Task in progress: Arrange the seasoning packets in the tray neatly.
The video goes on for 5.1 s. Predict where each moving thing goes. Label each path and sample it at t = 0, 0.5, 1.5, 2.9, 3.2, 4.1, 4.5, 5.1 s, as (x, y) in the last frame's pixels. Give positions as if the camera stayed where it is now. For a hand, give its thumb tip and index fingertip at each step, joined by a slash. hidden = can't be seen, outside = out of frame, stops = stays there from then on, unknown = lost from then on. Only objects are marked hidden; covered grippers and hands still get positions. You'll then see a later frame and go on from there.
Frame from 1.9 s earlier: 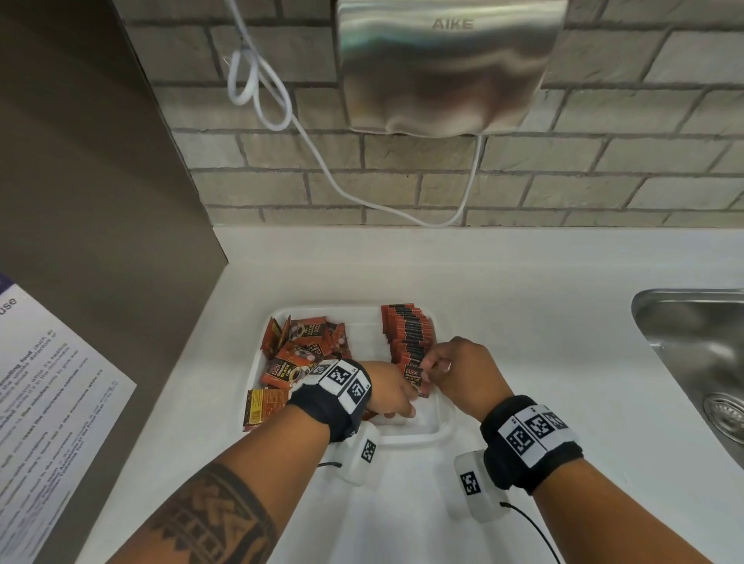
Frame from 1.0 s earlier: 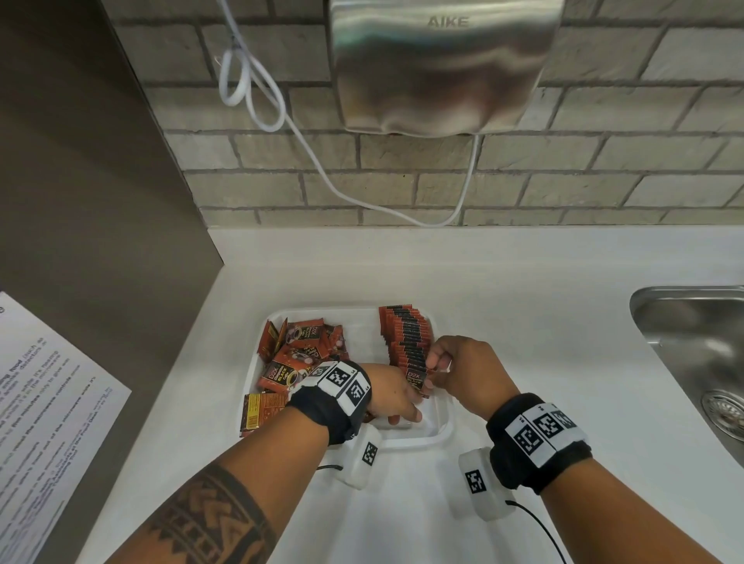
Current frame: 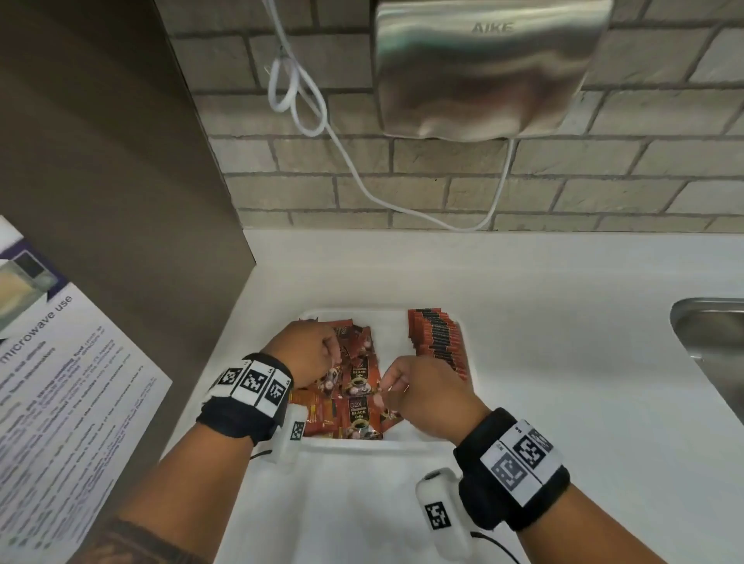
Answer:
bunch of orange seasoning packets: (350, 344) (323, 338) (345, 306) (351, 296) (343, 292) (364, 295) (363, 292) (367, 299)
left hand: (325, 355)/(337, 361) (337, 365)/(329, 316) (324, 337)/(322, 318) (348, 306)/(359, 266) (353, 295)/(354, 261) (362, 304)/(370, 267) (370, 300)/(365, 273) (375, 292)/(370, 280)
right hand: (377, 391)/(381, 389) (340, 336)/(353, 341) (373, 311)/(375, 319) (392, 288)/(396, 290) (389, 288)/(392, 291) (405, 292)/(398, 269) (386, 300)/(392, 277) (376, 281)/(396, 265)

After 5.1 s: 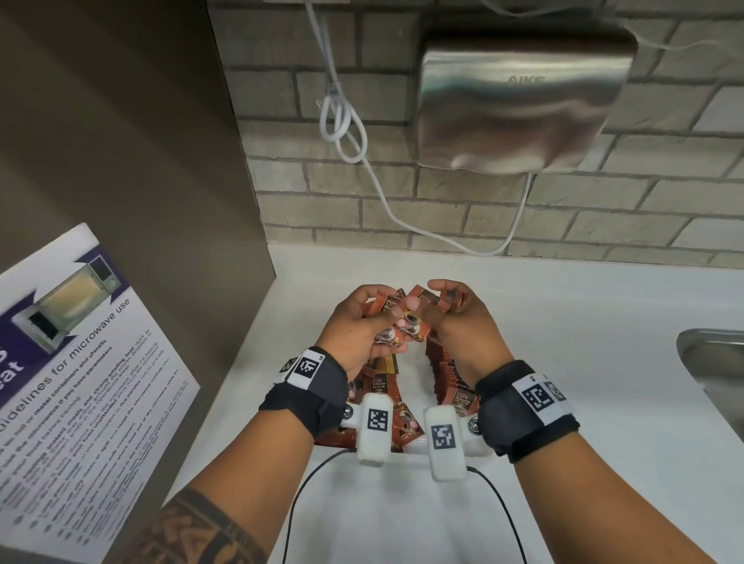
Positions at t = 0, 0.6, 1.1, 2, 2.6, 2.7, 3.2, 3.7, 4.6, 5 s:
bunch of orange seasoning packets: (407, 314) (409, 309) (397, 324) (412, 337) (407, 298) (408, 297) (423, 322) (417, 332) hidden hidden
orange seasoning packet: hidden hidden hidden hidden hidden hidden hidden (440, 329) (464, 402) (469, 405)
left hand: (406, 309)/(401, 297) (397, 307)/(398, 288) (390, 309)/(400, 294) (421, 350)/(442, 307) (428, 286)/(439, 269) (425, 288)/(433, 273) (448, 334)/(445, 309) (453, 355)/(446, 330) (452, 441)/(455, 427) (460, 449)/(446, 434)
right hand: (408, 299)/(425, 284) (401, 310)/(412, 290) (405, 307)/(417, 289) (405, 320)/(399, 322) (418, 304)/(411, 298) (432, 297)/(436, 287) (440, 313)/(446, 306) (449, 311)/(451, 313) (475, 392)/(470, 395) (477, 399)/(470, 398)

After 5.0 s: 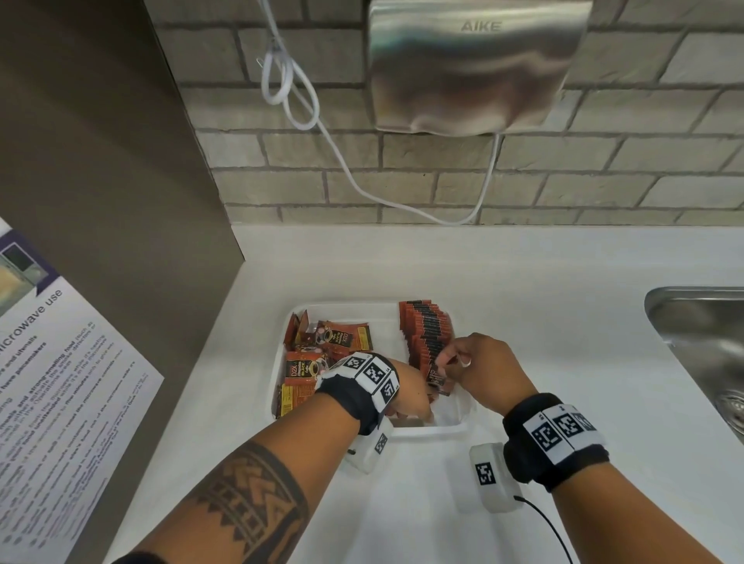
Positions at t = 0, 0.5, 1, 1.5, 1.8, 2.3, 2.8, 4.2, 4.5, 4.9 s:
bunch of orange seasoning packets: hidden hidden (395, 348) (388, 357) (412, 389) (428, 397) (427, 398) (393, 374) (427, 394) (428, 396)
orange seasoning packet: hidden hidden (411, 355) (427, 359) (436, 375) (440, 379) (438, 376) hidden hidden hidden
left hand: (434, 419)/(421, 406) (412, 407)/(423, 406) (419, 381)/(429, 359) (415, 388)/(397, 385) (424, 412)/(406, 411) (434, 416)/(415, 410) (426, 412)/(416, 414) (407, 393)/(379, 400) (430, 413)/(409, 416) (432, 413)/(409, 413)
right hand: (448, 369)/(441, 369) (449, 355)/(446, 352) (423, 346)/(424, 339) (439, 338)/(436, 341) (448, 358)/(443, 360) (447, 373)/(440, 369) (448, 370)/(442, 362) (440, 364)/(439, 370) (444, 374)/(440, 377) (445, 379)/(444, 372)

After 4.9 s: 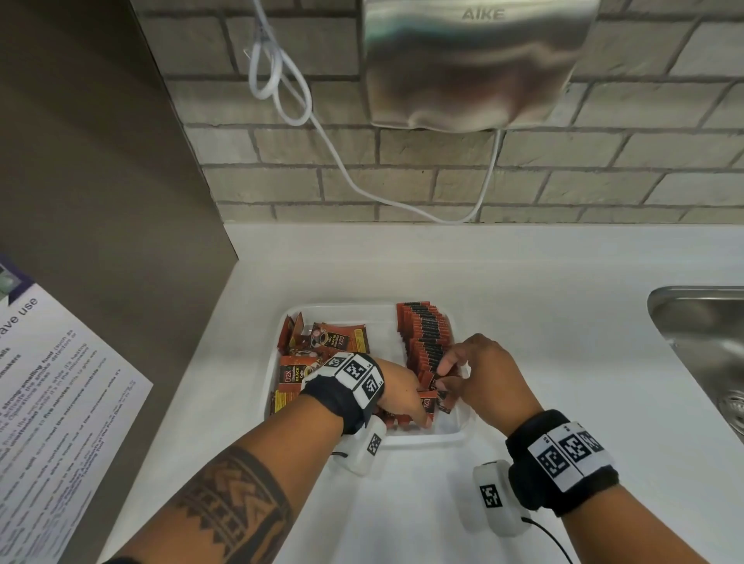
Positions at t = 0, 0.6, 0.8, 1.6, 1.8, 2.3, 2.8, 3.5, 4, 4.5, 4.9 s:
bunch of orange seasoning packets: (427, 402) (424, 402) (406, 374) hidden hidden hidden hidden hidden hidden hidden hidden
orange seasoning packet: hidden hidden (417, 374) (438, 393) (443, 399) (441, 396) (440, 395) hidden hidden hidden hidden
bunch of orange seasoning packets: (323, 340) (323, 340) (323, 340) (323, 340) (323, 340) (323, 340) (323, 340) (326, 333) (301, 339) (305, 342) (310, 346)
left hand: (430, 420)/(407, 419) (423, 420)/(413, 423) (425, 398)/(427, 401) (430, 422)/(408, 427) (435, 426)/(418, 430) (438, 423)/(418, 426) (438, 425)/(421, 427) (332, 349)/(344, 348) (295, 347)/(307, 344) (296, 351)/(308, 347) (307, 357)/(319, 350)
right hand: (443, 385)/(443, 378) (443, 366)/(446, 364) (433, 365)/(440, 363) (445, 381)/(445, 387) (446, 391)/(445, 396) (447, 392)/(448, 384) (444, 392)/(445, 380) (398, 357)/(397, 357) (348, 367)/(370, 355) (349, 359)/(356, 353) (337, 345)/(344, 354)

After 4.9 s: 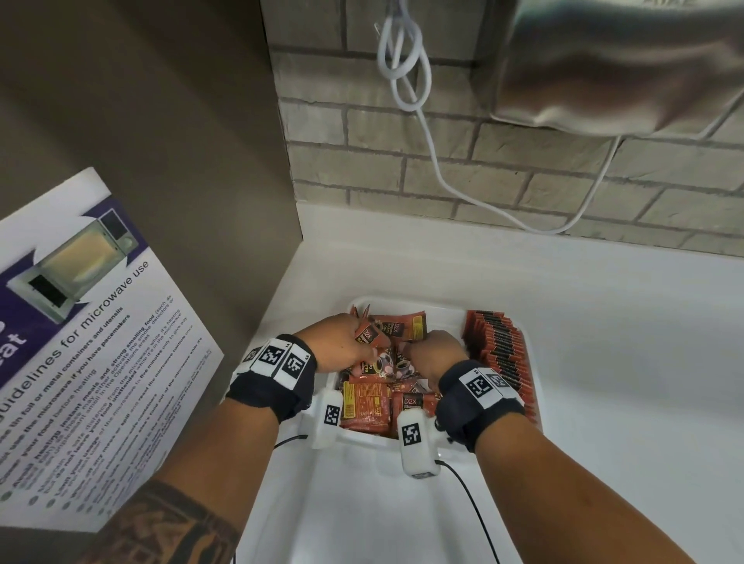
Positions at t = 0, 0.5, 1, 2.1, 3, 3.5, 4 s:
bunch of orange seasoning packets: (378, 342) (396, 345) (402, 341) (399, 324) (403, 323) (413, 302) (408, 301)
left hand: (376, 353)/(387, 347) (379, 360)/(380, 359) (379, 360)/(381, 357) (381, 362)/(370, 367) (376, 268)/(402, 307) (406, 274)/(433, 290) (412, 288)/(423, 278)
right hand: (403, 344)/(407, 354) (434, 349)/(435, 341) (431, 338)/(433, 325) (409, 306)/(414, 314) (410, 309)/(411, 307) (425, 276)/(430, 297) (411, 296)/(420, 317)

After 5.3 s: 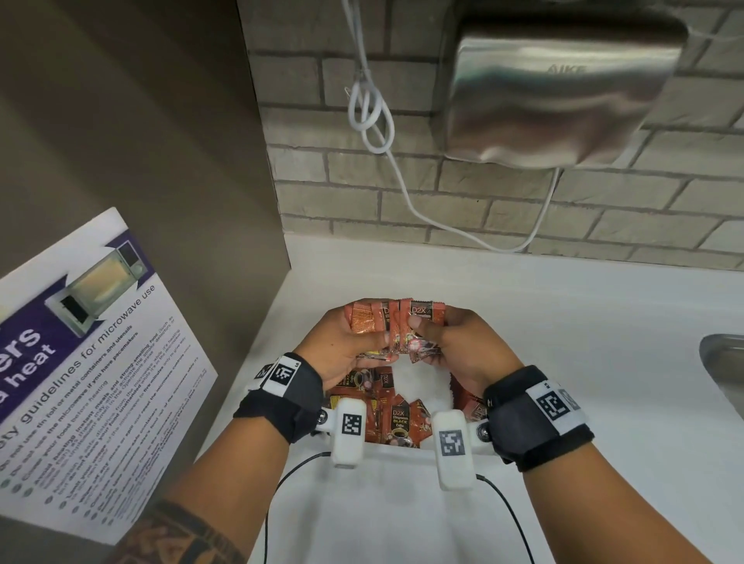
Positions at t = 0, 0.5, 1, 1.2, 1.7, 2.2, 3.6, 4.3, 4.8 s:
bunch of orange seasoning packets: (395, 327) (394, 332) (395, 323) (380, 318) (391, 326) (409, 323) (397, 352) (403, 318) (411, 314)
left hand: (394, 340)/(400, 315) (391, 334)/(396, 324) (372, 292)/(390, 319) (384, 306)/(389, 306) (387, 308)/(388, 305) (410, 353)/(412, 337) (417, 353)/(427, 332) (427, 324)/(429, 315) (420, 322)/(414, 308)
right hand: (410, 316)/(406, 314) (405, 321)/(401, 323) (413, 310)/(412, 302) (410, 324)/(403, 311) (404, 327)/(398, 324) (425, 300)/(416, 304) (390, 377)/(363, 316) (423, 311)/(417, 294) (437, 294)/(430, 298)

